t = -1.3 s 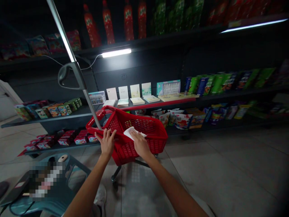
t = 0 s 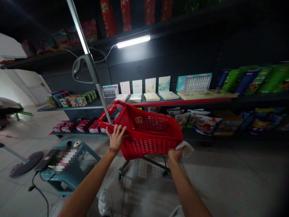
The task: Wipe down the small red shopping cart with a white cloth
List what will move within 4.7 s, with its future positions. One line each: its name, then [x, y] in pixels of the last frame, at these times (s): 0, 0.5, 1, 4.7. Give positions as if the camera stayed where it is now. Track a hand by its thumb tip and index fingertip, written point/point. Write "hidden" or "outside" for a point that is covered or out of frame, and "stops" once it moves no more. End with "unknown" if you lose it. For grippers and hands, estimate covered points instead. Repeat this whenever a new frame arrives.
small red shopping cart: [144, 134] [144, 131] [141, 133] [139, 138]
white cloth: [185, 148] [149, 141] [132, 139] [200, 137]
left hand: [127, 135]/[127, 127] [130, 134]/[130, 125] [126, 133]/[127, 125] [118, 132]/[119, 128]
right hand: [174, 148]/[186, 147] [139, 144]/[148, 138] [123, 149]/[120, 141] [190, 147]/[189, 138]

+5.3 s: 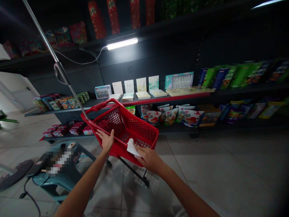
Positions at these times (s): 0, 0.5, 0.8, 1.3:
small red shopping cart: [124, 133] [122, 136] [123, 139] [125, 138]
white cloth: [133, 148] [132, 156] [144, 146] hidden
left hand: [112, 130]/[97, 129] [110, 137]/[97, 131] [108, 137]/[97, 129] [108, 129]/[107, 127]
right hand: [137, 156]/[133, 146] [144, 158]/[134, 156] [155, 149]/[143, 146] unknown

